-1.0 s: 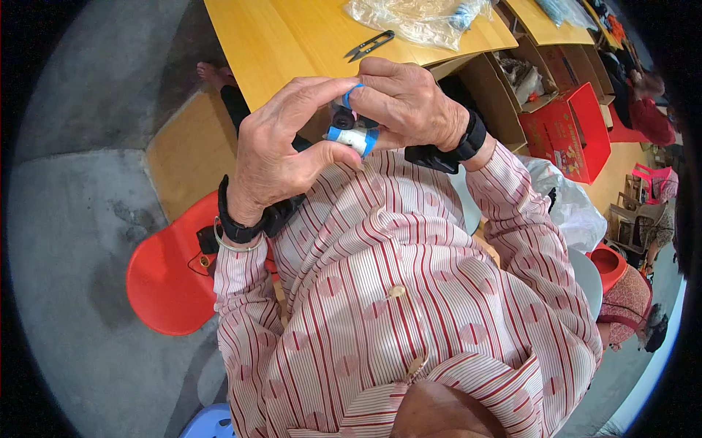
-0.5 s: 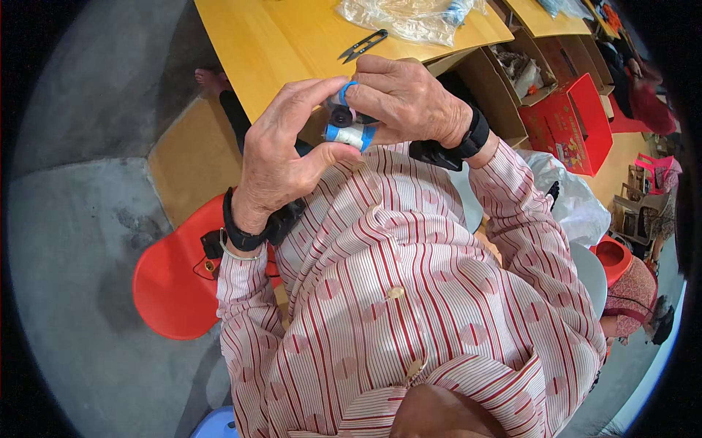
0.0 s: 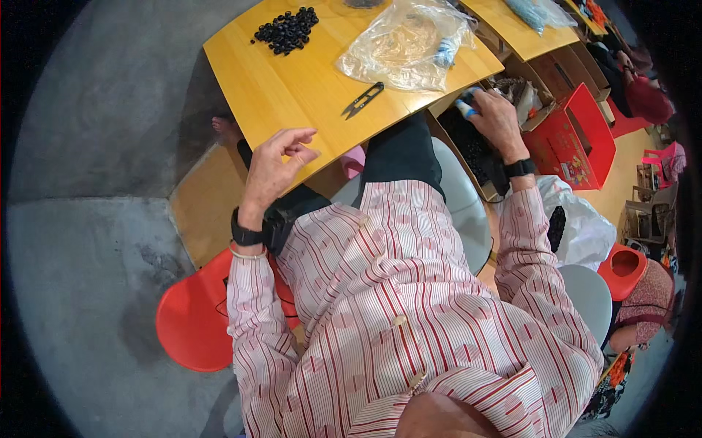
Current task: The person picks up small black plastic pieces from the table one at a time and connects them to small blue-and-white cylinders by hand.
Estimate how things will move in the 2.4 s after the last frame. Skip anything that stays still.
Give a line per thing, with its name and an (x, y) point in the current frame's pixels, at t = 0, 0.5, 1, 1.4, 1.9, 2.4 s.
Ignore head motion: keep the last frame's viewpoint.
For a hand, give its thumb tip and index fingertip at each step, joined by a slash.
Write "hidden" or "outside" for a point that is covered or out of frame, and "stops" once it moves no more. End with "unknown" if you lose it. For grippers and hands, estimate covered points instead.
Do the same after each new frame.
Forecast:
left hand: (313, 153)/(310, 132) (272, 79)/(267, 78) (285, 51)/(280, 44) (307, 51)/(305, 48) (332, 95)/(331, 93) (337, 110)/(335, 98)
right hand: (466, 109)/(474, 101) (494, 131)/(493, 117) (497, 154)/(498, 139) (491, 131)/(488, 113) (448, 63)/(442, 48) (418, 45)/(418, 37)

